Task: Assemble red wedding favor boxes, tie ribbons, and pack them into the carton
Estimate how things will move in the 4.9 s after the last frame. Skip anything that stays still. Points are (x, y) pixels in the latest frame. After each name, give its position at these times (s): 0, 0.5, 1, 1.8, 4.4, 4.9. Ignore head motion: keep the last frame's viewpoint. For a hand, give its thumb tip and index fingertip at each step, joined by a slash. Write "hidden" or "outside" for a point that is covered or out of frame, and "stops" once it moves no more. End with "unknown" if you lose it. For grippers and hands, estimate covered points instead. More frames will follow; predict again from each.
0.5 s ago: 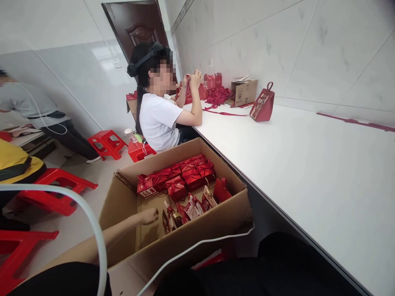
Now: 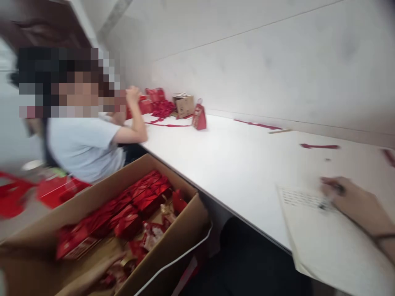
clear pen with black grip: hidden (326, 192) (333, 189) (359, 210) (373, 194) (379, 198)

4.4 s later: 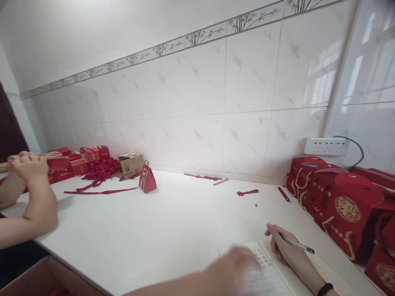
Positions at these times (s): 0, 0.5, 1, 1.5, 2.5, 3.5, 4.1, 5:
red favor box with robed bride and groom picture: (147, 180) (148, 179) (147, 180) (189, 196) (241, 184) (252, 246) (255, 250) (255, 252)
clear pen with black grip: (293, 242) (297, 245) (299, 246) (291, 243) (283, 240) (298, 245) (281, 249) (283, 250)
right hand: (266, 224)/(266, 235) (266, 226)/(267, 236) (266, 224)/(268, 237) (264, 225)/(267, 237) (268, 221)/(266, 227) (261, 218)/(269, 225) (264, 222)/(276, 231) (264, 224)/(275, 230)

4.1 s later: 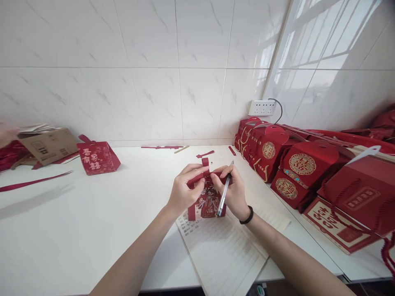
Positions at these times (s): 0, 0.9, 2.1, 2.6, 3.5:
red favor box with robed bride and groom picture: (207, 198) (207, 199) (207, 199) (207, 199) (206, 186)
clear pen with black grip: (225, 191) (226, 191) (226, 190) (227, 190) (246, 171)
left hand: (203, 179)/(211, 169) (205, 176)/(211, 171) (204, 177)/(211, 169) (201, 177)/(211, 168) (197, 173)/(198, 169)
right hand: (213, 174)/(222, 178) (213, 176)/(222, 178) (213, 175)/(221, 176) (215, 176)/(222, 177) (235, 159)/(231, 158)

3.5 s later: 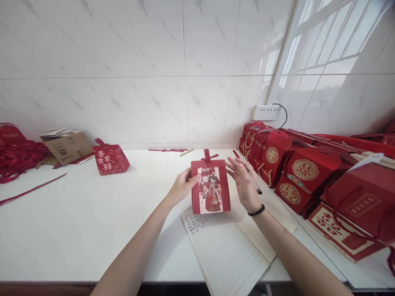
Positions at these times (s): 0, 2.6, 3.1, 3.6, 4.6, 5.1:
clear pen with black grip: (249, 174) hidden (224, 194) (222, 194) (231, 191) (234, 205)

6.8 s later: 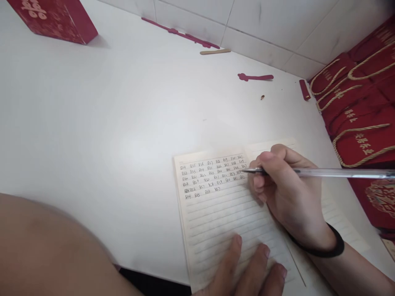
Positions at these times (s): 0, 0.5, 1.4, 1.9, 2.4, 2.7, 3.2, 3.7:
clear pen with black grip: (318, 173) (297, 144) (229, 150) (230, 141) (228, 139) (230, 136) (228, 137) (231, 139)
right hand: (257, 150)/(273, 176) (252, 126)/(251, 149) (230, 134)/(225, 137) (235, 134)/(232, 131) (236, 135)/(233, 132) (238, 134)/(233, 132) (236, 133)/(233, 131) (240, 133)/(235, 132)

